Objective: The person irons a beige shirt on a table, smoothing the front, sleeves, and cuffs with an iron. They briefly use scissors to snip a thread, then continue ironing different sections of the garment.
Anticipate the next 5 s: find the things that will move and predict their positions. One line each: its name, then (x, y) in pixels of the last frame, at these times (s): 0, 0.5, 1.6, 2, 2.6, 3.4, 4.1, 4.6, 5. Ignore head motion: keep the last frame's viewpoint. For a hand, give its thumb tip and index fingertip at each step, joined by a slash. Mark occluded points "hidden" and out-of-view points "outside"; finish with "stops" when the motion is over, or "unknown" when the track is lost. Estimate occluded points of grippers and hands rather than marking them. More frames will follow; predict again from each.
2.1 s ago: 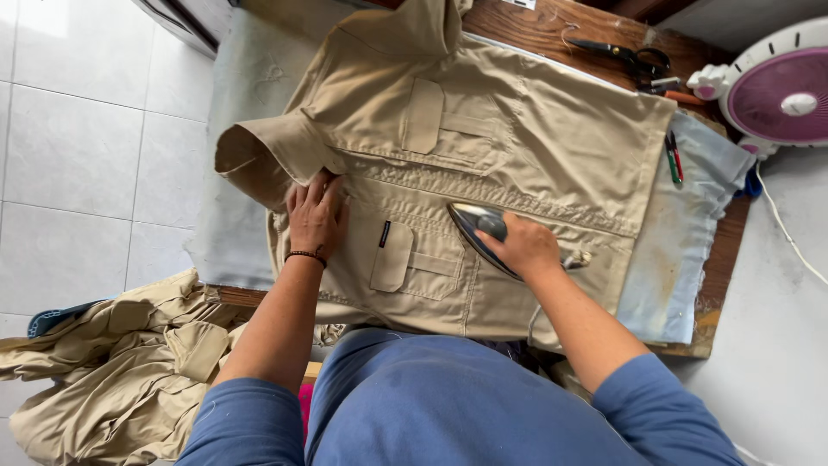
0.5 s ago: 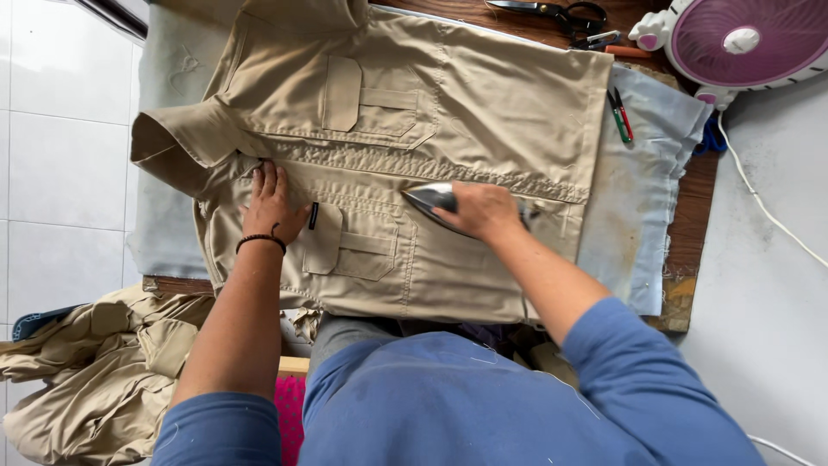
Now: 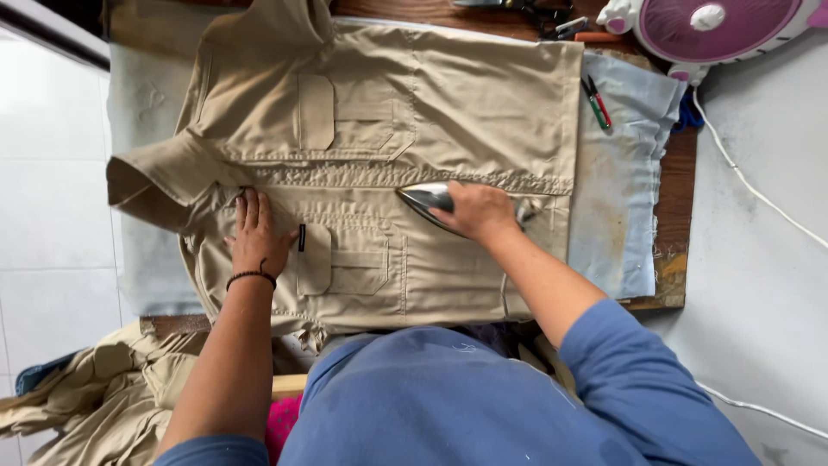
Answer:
grey and chrome clothes iron: (452, 207) (529, 184) (466, 168) (471, 170) (474, 167) (509, 172) (443, 177) (382, 191) (374, 187)
beige collared shirt: (360, 179) (360, 179) (356, 177) (356, 176) (356, 178) (358, 182) (357, 180) (341, 174) (331, 169)
left hand: (298, 238)/(263, 202) (236, 175)/(161, 191) (368, 209)/(380, 201) (389, 196)/(388, 198) (390, 267)/(386, 267) (463, 301)/(463, 292) (407, 261)/(399, 246) (289, 221)/(275, 229) (262, 232)/(248, 230)
right hand: (436, 221)/(459, 207) (516, 202)/(545, 189) (457, 189)/(477, 170) (463, 190)/(482, 170) (466, 189)/(484, 168) (495, 196)/(517, 176) (430, 196)/(448, 177) (371, 208)/(393, 193) (364, 199)/(385, 182)

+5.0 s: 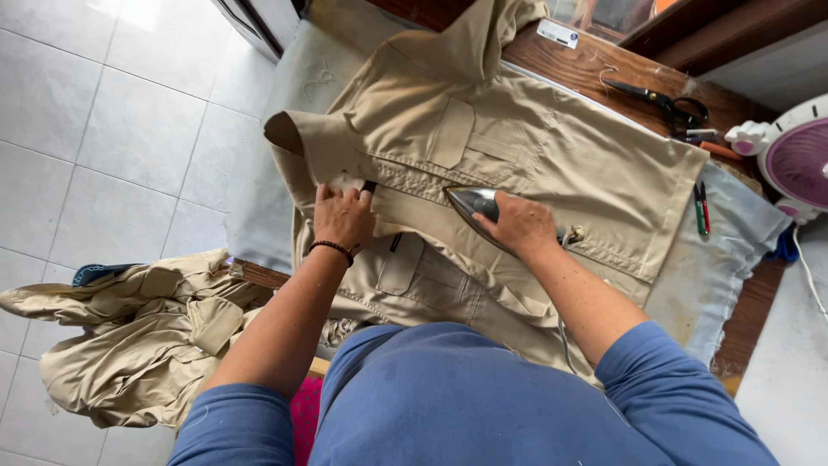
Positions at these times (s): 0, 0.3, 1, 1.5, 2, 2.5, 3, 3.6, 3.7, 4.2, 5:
grey and chrome clothes iron: (492, 216) (460, 201) (433, 190) (448, 196) (412, 188) (515, 220) (551, 230) (558, 238) stops
beige collared shirt: (446, 185) (446, 172) (469, 190) (453, 180) (452, 187) (448, 201) stops
left hand: (373, 221)/(362, 215) (361, 205)/(354, 202) (367, 171)/(349, 179) (349, 173)/(343, 186) (352, 180)/(335, 186) (345, 182)/(311, 164) (432, 225)/(431, 191) (414, 223)/(419, 189) (412, 224)/(420, 190) (458, 238)/(476, 217) (454, 243)/(471, 221)
right hand: (479, 224)/(503, 215) (445, 212)/(468, 203) (415, 207)/(434, 194) (438, 210)/(460, 199) (390, 204)/(411, 193) (501, 234)/(526, 225) (536, 243)/(567, 240) (544, 251)/(574, 246) stops

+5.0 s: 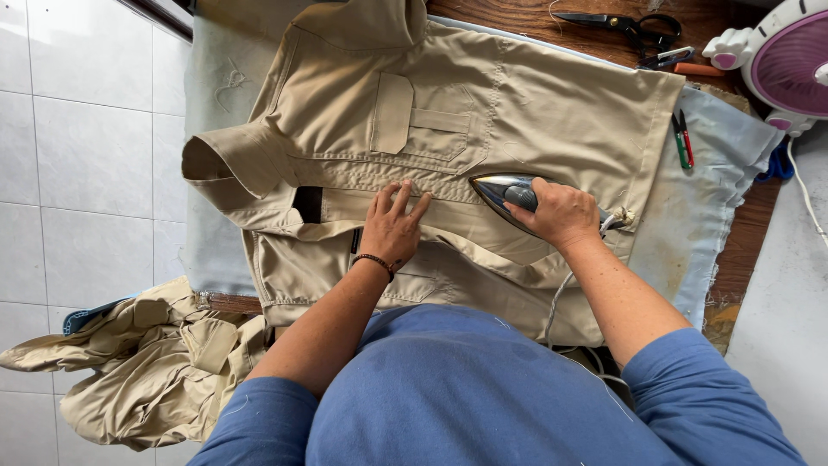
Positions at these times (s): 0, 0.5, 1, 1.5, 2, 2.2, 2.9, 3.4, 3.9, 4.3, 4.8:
grey and chrome clothes iron: (525, 201) (534, 207) (518, 203) (583, 209) (573, 212) (526, 208) (632, 228) (614, 222) (616, 223) (613, 222) (520, 208)
left hand: (415, 231)/(428, 204) (409, 234)/(423, 207) (411, 237)/(429, 200) (412, 233)/(426, 198) (411, 233)/(426, 198) (413, 234)/(428, 198) (413, 234)/(423, 199) (320, 193)/(291, 192) (304, 174)/(291, 184) (300, 178)/(293, 183) (295, 174)/(288, 190)
right hand: (511, 218)/(544, 208) (520, 227)/(550, 214) (496, 221)/(522, 208) (562, 226)/(596, 215) (551, 228)/(581, 217) (499, 226)/(526, 214) (618, 232)/(651, 233) (601, 229)/(634, 222) (603, 230)/(634, 221) (601, 231)/(631, 222) (503, 226)/(530, 214)

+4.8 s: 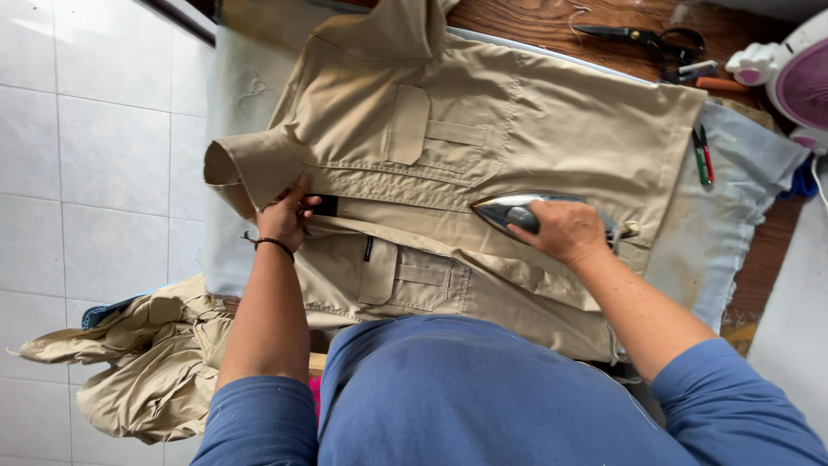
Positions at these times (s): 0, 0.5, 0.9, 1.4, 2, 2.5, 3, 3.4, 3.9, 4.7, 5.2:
grey and chrome clothes iron: (532, 220) (415, 199) (377, 194) (368, 196) (370, 197) (375, 198) (382, 198) (464, 212) (475, 215) (477, 218) (422, 212)
beige collared shirt: (430, 194) (426, 173) (430, 180) (428, 176) (432, 178) (441, 192) (433, 177) (426, 185) stops
left hand: (309, 180)/(301, 196) (308, 191)/(303, 193) (305, 192)/(302, 197) (303, 192)/(300, 197) (306, 193)/(301, 196) (302, 191)/(297, 194) (303, 191)/(299, 194) (290, 201)/(266, 209) (396, 234)/(390, 197) (394, 242)/(403, 205) (379, 236)/(346, 193)
right hand: (514, 238)/(542, 226) (401, 222)/(418, 209) (371, 215)/(382, 202) (357, 219)/(372, 204) (362, 222)/(372, 206) (363, 222)/(370, 205) (375, 226)/(385, 208) (454, 230)/(482, 219) (465, 234)/(491, 223) (463, 235)/(490, 224) (405, 233)/(428, 219)

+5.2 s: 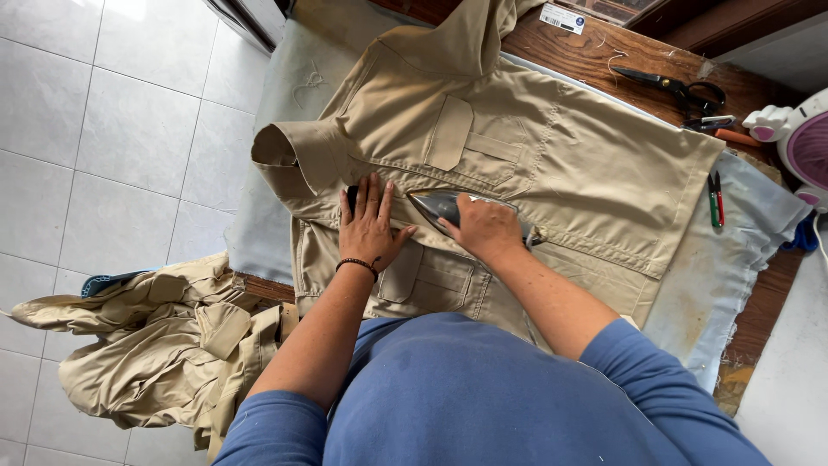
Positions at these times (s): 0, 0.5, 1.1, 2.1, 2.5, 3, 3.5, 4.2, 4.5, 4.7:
grey and chrome clothes iron: (463, 215) (548, 237) (586, 245) (644, 211) (620, 264) (637, 270) (588, 269) (562, 198) (580, 139) (572, 147)
left hand: (418, 234)/(391, 189) (417, 235)/(393, 188) (481, 248)/(482, 215) stops
right hand: (445, 233)/(468, 223) (533, 249)/(563, 244) (570, 252)/(602, 252) (641, 203)/(668, 208) (621, 257)/(644, 266) (646, 259)/(664, 271) (565, 272)/(589, 272) (552, 197)/(574, 199) (577, 125)/(600, 130) (568, 136)/(588, 143)

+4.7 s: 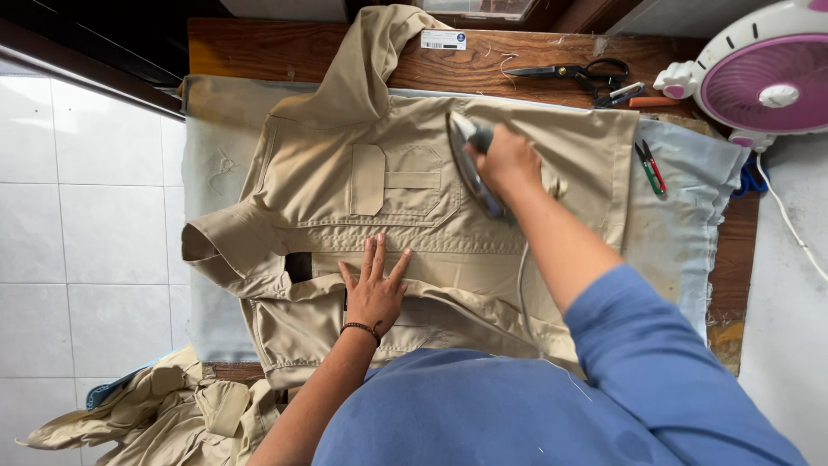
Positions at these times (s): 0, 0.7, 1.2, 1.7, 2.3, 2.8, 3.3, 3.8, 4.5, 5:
grey and chrome clothes iron: (481, 162) (520, 239) (484, 254) (477, 258) (379, 247) (341, 249) (365, 248) (545, 257) (696, 278) hidden
beige collared shirt: (411, 239) (411, 239) (411, 239) (411, 239) (393, 228) (391, 225) (391, 224) (415, 242) (439, 248) (463, 285)
left hand: (407, 290)/(411, 257) (400, 298)/(391, 264) (368, 286)/(358, 259) (297, 278)/(279, 282) (286, 255)/(293, 267) (282, 255)/(295, 272) (284, 254)/(296, 270) (287, 250)/(288, 263) (314, 268)/(313, 266) (415, 349)/(419, 345)
right hand: (472, 154)/(496, 153) (509, 260)/(531, 244) (458, 278)/(479, 261) (463, 275)/(487, 260) (366, 271)/(386, 252) (332, 273)/(347, 256) (356, 272)/(371, 255) (533, 255)/(566, 254) (688, 262)/(744, 257) (662, 177)/(664, 162)

